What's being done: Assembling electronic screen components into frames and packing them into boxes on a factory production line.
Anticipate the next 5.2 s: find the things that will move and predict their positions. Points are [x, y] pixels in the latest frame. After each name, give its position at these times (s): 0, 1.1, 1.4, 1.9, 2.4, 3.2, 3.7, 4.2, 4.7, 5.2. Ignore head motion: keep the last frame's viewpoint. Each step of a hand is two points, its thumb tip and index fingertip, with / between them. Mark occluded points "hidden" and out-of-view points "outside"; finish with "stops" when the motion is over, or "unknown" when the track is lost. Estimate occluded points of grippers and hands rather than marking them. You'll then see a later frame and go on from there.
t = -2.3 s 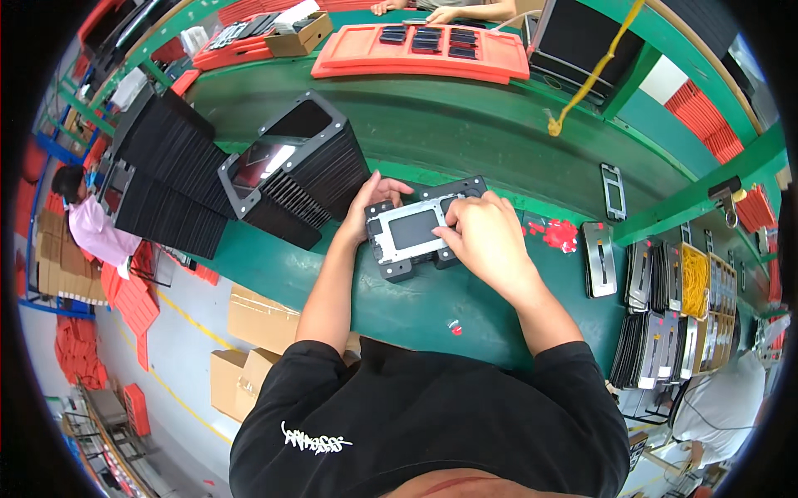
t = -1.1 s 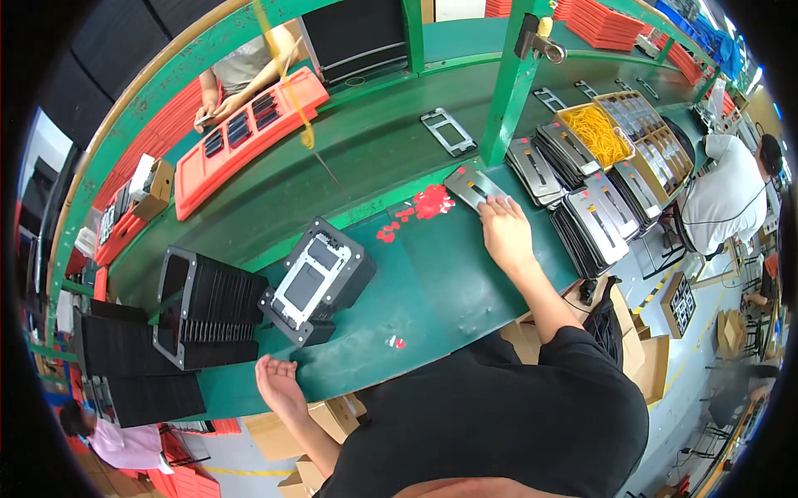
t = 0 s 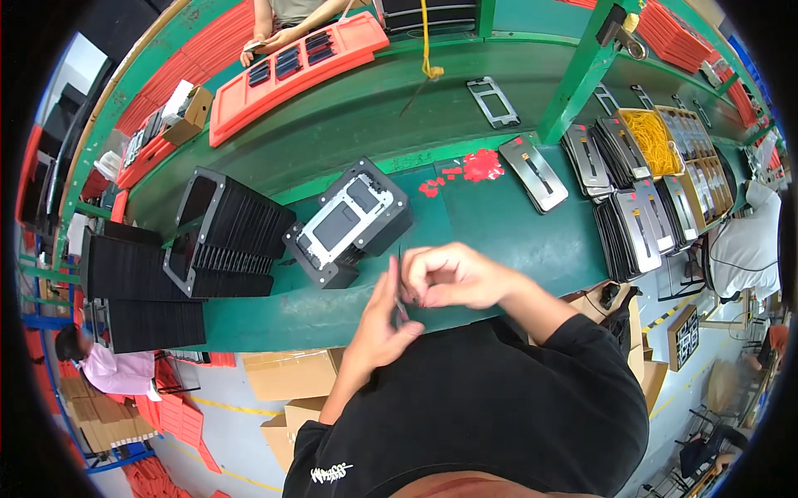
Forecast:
phone screen panel: [400, 286] [326, 211] [353, 193] [352, 207] [351, 208] [348, 218] [344, 223] [332, 214] [184, 224] [188, 220]
thin tool on yellow cord: [418, 91] [418, 91] [418, 91] [418, 91] [418, 91] [384, 94] [363, 292] [338, 254] [404, 128] hidden
left hand: [419, 325]/[393, 263] [330, 244]/[293, 204] [351, 221]/[318, 177] [351, 237]/[316, 187] [350, 241]/[312, 192] [325, 261]/[312, 226] [339, 278]/[316, 229] [330, 275]/[305, 224] [202, 280]/[166, 249] [294, 325]/[274, 345]
right hand: [422, 292]/[420, 286] [387, 144]/[377, 147] [379, 150]/[368, 148] [373, 193]/[367, 162] [372, 197]/[368, 162] [404, 99]/[387, 95] [370, 316]/[391, 294] [342, 262]/[372, 265] [438, 126]/[438, 155] [516, 94]/[517, 56]

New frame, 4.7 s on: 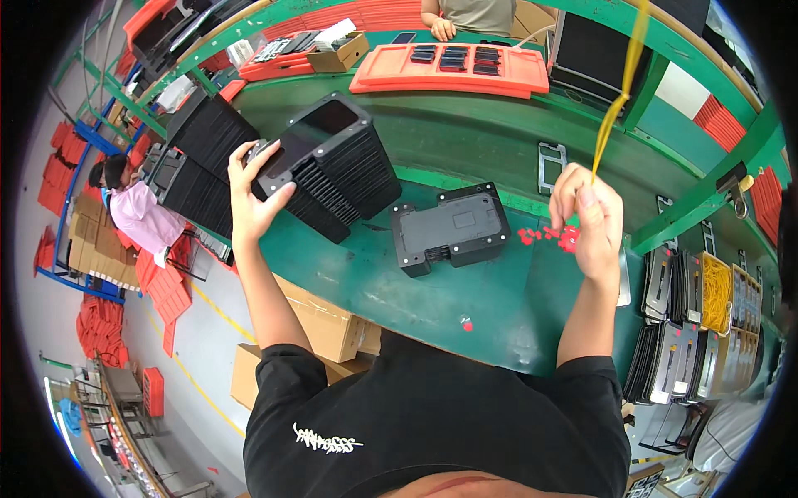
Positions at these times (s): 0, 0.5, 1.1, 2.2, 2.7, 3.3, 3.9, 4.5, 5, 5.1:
cardboard box of screens: [256, 376] [256, 376] [256, 376] [302, 398] [306, 391] [313, 410] [310, 400] stops
stack of phone screens: hidden hidden hidden [268, 418] [268, 418] [268, 418] [276, 412] [254, 410] [244, 399] [244, 396]
left hand: [293, 195]/[276, 149] [395, 281]/[375, 286] [368, 291]/[342, 321] [352, 380]/[358, 377] [356, 385]/[324, 390] [369, 417]/[372, 424] [341, 388]/[351, 400] [329, 387]/[347, 384] [338, 388]/[353, 390] [338, 387]/[352, 389]
right hand: [583, 194]/[565, 215] [644, 201]/[658, 172] [581, 217]/[578, 198] [408, 314]/[412, 314] [409, 314]/[411, 314] [407, 314]/[410, 314] [414, 309]/[416, 310] unknown

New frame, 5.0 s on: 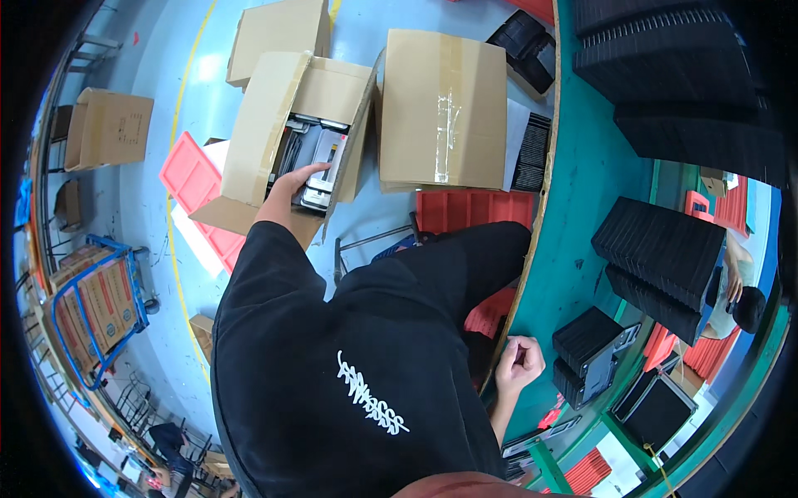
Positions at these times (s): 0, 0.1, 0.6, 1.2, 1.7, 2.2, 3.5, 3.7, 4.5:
stack of phone screens: [322, 168] [325, 165] [317, 171] [514, 293] outside [525, 482] [512, 488] [509, 483] [521, 470]
left hand: [329, 164]/[330, 179] [330, 164]/[332, 177] [308, 162]/[314, 169] [338, 168]/[393, 138] [501, 428]/[553, 411] [478, 398]/[499, 402] [524, 489]/[502, 484] [523, 482]/[500, 478] [529, 471]/[530, 458]
right hand: [515, 337]/[512, 342] [513, 338]/[511, 342] [510, 336]/[509, 340] [500, 353]/[528, 336] [490, 426]/[533, 445] [478, 415]/[534, 435] [523, 487]/[522, 471] [520, 482]/[519, 467] [524, 476]/[518, 473]

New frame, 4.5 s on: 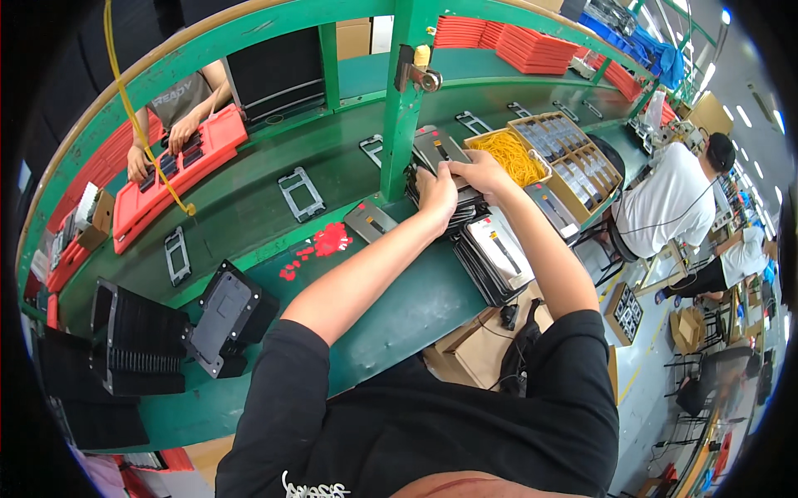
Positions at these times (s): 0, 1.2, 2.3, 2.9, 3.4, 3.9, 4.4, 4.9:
stack of phone screens: [446, 172] [445, 192] stops
silver metal frame: [301, 194] [301, 194] [211, 264] [204, 324] [196, 311] stops
phone screen panel: hidden hidden hidden [363, 222] [369, 215] [254, 335] [228, 347] [185, 327]
left hand: [440, 161]/[430, 164] [321, 325]/[315, 301] [243, 374]/[185, 354] [242, 362]/[205, 325] [241, 388]/[239, 366] [298, 357]/[271, 313] [227, 358]/[255, 324] [186, 360]/[200, 317]
right hand: [447, 166]/[457, 164] [297, 225]/[296, 216] [217, 248]/[222, 241] [238, 306]/[243, 300] [388, 244]/[389, 228] [281, 324]/[272, 310] [322, 239]/[329, 235] [253, 358]/[236, 353]

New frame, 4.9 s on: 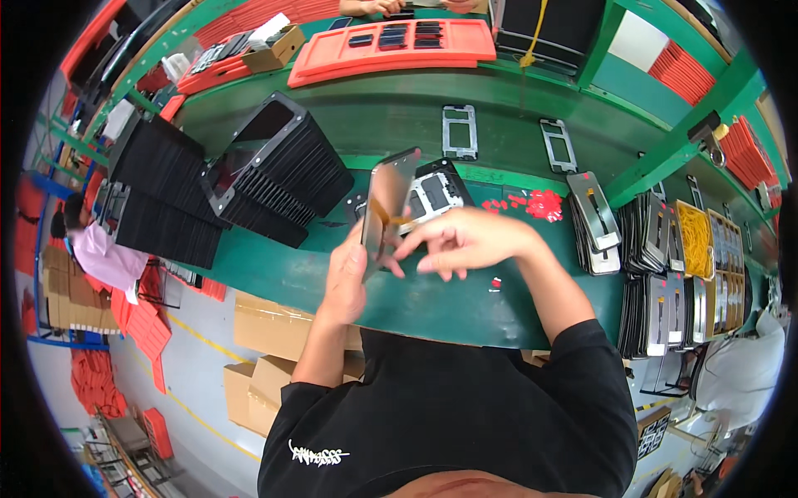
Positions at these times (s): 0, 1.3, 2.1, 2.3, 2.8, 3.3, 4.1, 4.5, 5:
thin tool on yellow cord: [525, 68] [525, 68] [525, 68] [525, 68] [494, 102] [413, 272] [490, 154] [484, 71] [484, 71]
phone screen panel: [389, 209] [425, 187] [418, 203] [417, 205] [407, 207] [401, 210] [247, 148] stops
silver metal frame: [459, 132] [459, 132] [459, 132] [459, 132] [459, 132] [459, 132] [459, 132] [388, 128] [378, 145]
left hand: [347, 238]/[382, 201] [409, 216]/[399, 163] [402, 232]/[393, 176] [381, 230]/[375, 182] [375, 241]/[375, 202] [379, 260]/[381, 203] [239, 204]/[226, 160] [236, 197]/[216, 152] [235, 197]/[206, 152]
right hand: [425, 275]/[404, 259] [451, 170]/[451, 174] [442, 194]/[460, 191] [449, 190]/[459, 189] [491, 96]/[470, 111] [397, 283]/[417, 279] [528, 175]/[485, 185] [395, 116]/[396, 112] [407, 134]/[414, 129]

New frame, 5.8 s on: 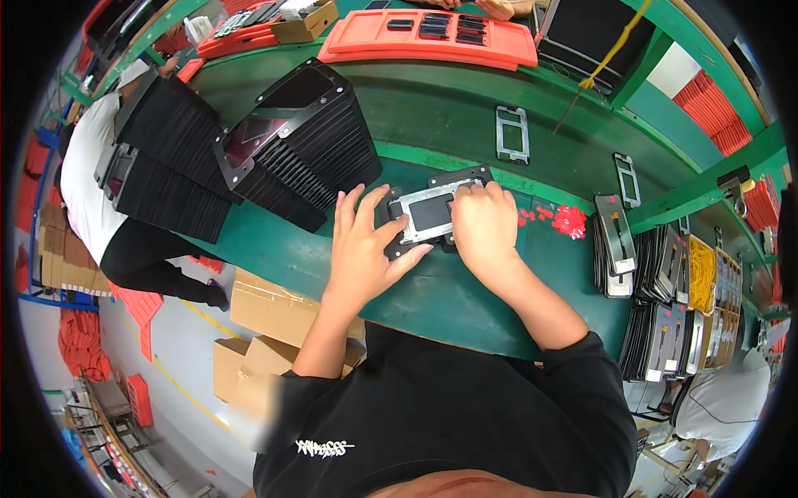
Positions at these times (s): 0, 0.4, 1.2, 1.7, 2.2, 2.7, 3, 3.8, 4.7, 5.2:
thin tool on yellow cord: [572, 106] [572, 106] [572, 106] [572, 106] [572, 106] [572, 106] [572, 106] [572, 106] [572, 106] [461, 279]
silver metal frame: [431, 212] [481, 204] [481, 204] [481, 204] [481, 204] [481, 204] [481, 204] [481, 204] hidden hidden
phone screen panel: [615, 233] [615, 233] [565, 236] [478, 281] [430, 248] [417, 217] [443, 211] [460, 193] [451, 208] [441, 209]
left hand: [422, 249]/[403, 220] [411, 245]/[397, 218] [475, 300]/[480, 250] [473, 315]/[469, 253] [397, 252]/[446, 235] [371, 234]/[423, 230] [413, 242]/[430, 205] [446, 216]/[445, 156] [413, 221]/[408, 166] [402, 237]/[407, 195]
right hand: [458, 205]/[468, 205] [515, 204]/[523, 194] [563, 269]/[569, 251] [490, 274]/[488, 264] [532, 202]/[536, 202] [447, 269]/[430, 246] [440, 252]/[436, 238] [487, 180]/[484, 167] [481, 197]/[473, 174] [460, 290]/[470, 285]

